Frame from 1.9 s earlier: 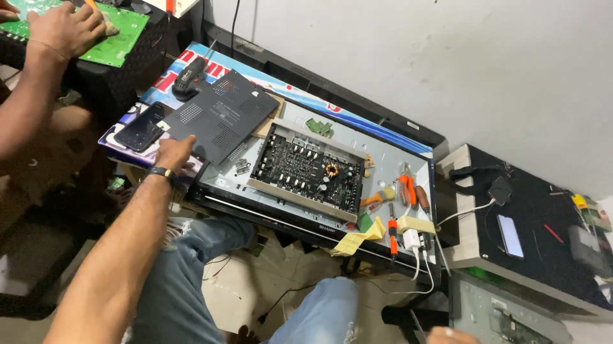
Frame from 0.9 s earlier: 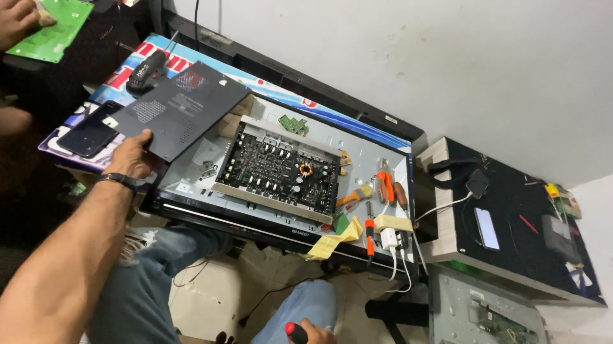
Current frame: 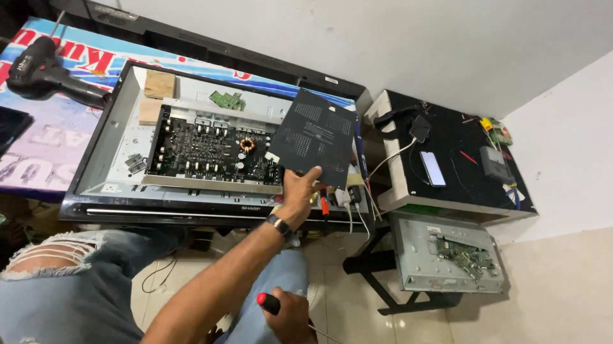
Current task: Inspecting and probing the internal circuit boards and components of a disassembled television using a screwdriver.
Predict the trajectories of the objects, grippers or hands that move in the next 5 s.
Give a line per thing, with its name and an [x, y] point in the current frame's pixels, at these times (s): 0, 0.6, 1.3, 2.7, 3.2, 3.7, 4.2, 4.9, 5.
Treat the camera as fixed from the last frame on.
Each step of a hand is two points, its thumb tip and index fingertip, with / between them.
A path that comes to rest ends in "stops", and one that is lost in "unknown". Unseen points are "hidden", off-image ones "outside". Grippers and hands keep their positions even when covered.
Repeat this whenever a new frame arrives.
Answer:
black vented cover panel: [313, 138] [325, 154] stops
long red and black screwdriver: [276, 308] [276, 307] [287, 311] [289, 317] [282, 303] [278, 298] stops
left hand: [321, 167]/[309, 160] [339, 176]/[326, 169] [335, 189]/[335, 193] [189, 136]/[199, 138] [185, 134]/[177, 126] [166, 132]/[155, 127] [166, 125]/[160, 131] [168, 121]/[163, 122] [168, 121]/[163, 121]
right hand: [264, 303]/[277, 305] [263, 303]/[274, 303] [264, 298]/[280, 303] [268, 301]/[278, 305] [265, 294]/[277, 298] stops

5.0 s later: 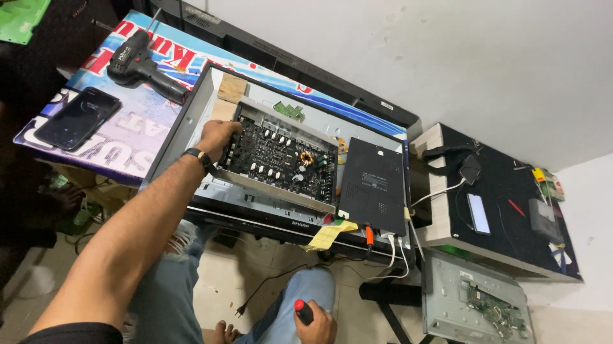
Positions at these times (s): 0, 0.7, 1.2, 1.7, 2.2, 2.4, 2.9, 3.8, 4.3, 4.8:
long red and black screwdriver: [308, 318] [308, 318] [309, 317] [309, 317] [309, 316] [309, 316] [306, 314] [338, 286] [510, 177] [389, 96]
left hand: [241, 130]/[236, 129] [239, 127]/[238, 130] [232, 108]/[229, 117] [231, 138]/[227, 123] [235, 138]/[233, 127] [234, 136]/[231, 126] [233, 137]/[230, 132] [294, 204]/[286, 183] [289, 212]/[282, 192] [299, 220]/[298, 193]
right hand: [295, 309]/[308, 316] [294, 307]/[307, 315] [295, 307]/[308, 315] [295, 307]/[308, 315] [295, 305]/[309, 315] [296, 309]/[307, 316] [296, 304]/[304, 314] [320, 287]/[325, 285] [590, 178]/[547, 174] [453, 64]/[411, 70]

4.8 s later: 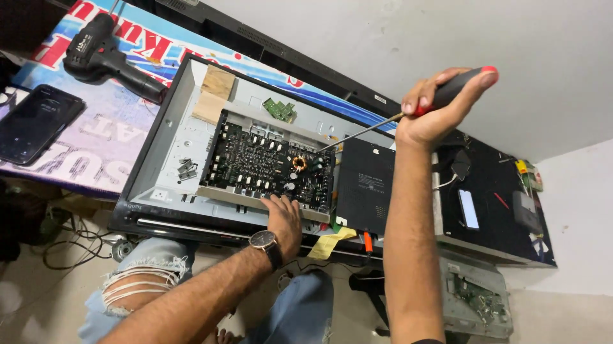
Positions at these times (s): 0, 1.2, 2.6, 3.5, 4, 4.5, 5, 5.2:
long red and black screwdriver: [414, 112] [387, 89] [373, 91] [371, 96] [383, 101] [374, 105] [375, 129] [373, 132]
left hand: [300, 233]/[297, 203] [302, 242]/[297, 200] [311, 242]/[298, 199] [313, 241]/[298, 199] [301, 218]/[298, 201] [310, 239]/[302, 214] [302, 243]/[297, 223] [299, 245]/[292, 225]
right hand: [496, 82]/[440, 83] [426, 49]/[429, 38] [435, 53]/[397, 50] [435, 70]/[389, 72] [427, 81]/[400, 79] [403, 86]/[388, 90] [405, 117]/[398, 104] [401, 123]/[391, 109]

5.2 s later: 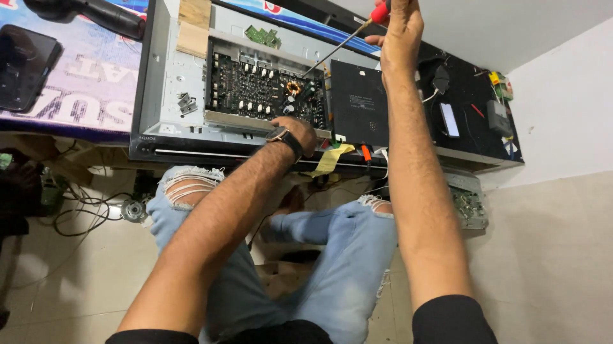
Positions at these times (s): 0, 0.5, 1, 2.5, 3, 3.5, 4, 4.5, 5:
long red and black screwdriver: [375, 18] [373, 22] [388, 19] [409, 17] [407, 46] [418, 54] [440, 62] [444, 67] [439, 72]
left hand: [314, 151]/[303, 138] [311, 146]/[301, 136] [297, 151]/[293, 137] [312, 139]/[313, 126] [307, 77]/[302, 80] [297, 77]/[295, 79] [298, 80]/[296, 81] stops
right hand: outside outside/[386, 1] [441, 3]/outside [461, 6]/[413, 10] [448, 26]/[417, 36] [468, 41]/[429, 54] [494, 54]/[454, 64] [500, 61]/[458, 66] [495, 66]/[455, 72]

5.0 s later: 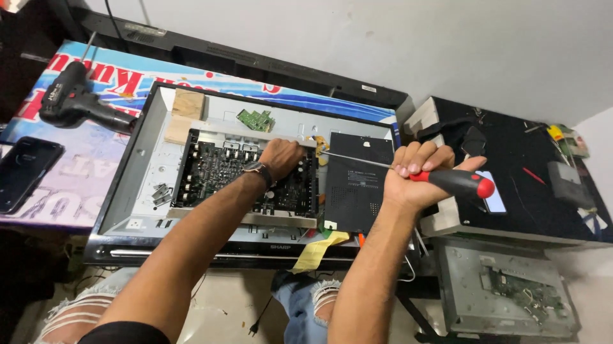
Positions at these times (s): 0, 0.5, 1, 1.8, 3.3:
long red and black screwdriver: [406, 171] [409, 171] [406, 185] [393, 178] [291, 62]
left hand: [289, 156]/[288, 160] [285, 153]/[288, 155] [167, 115]/[172, 120] [156, 139]/[162, 140] [241, 248]/[241, 206]
right hand: [483, 165]/[427, 172] [488, 166]/[430, 172] [491, 184]/[431, 185] [475, 174]/[419, 172] [284, 27]/[310, 21]

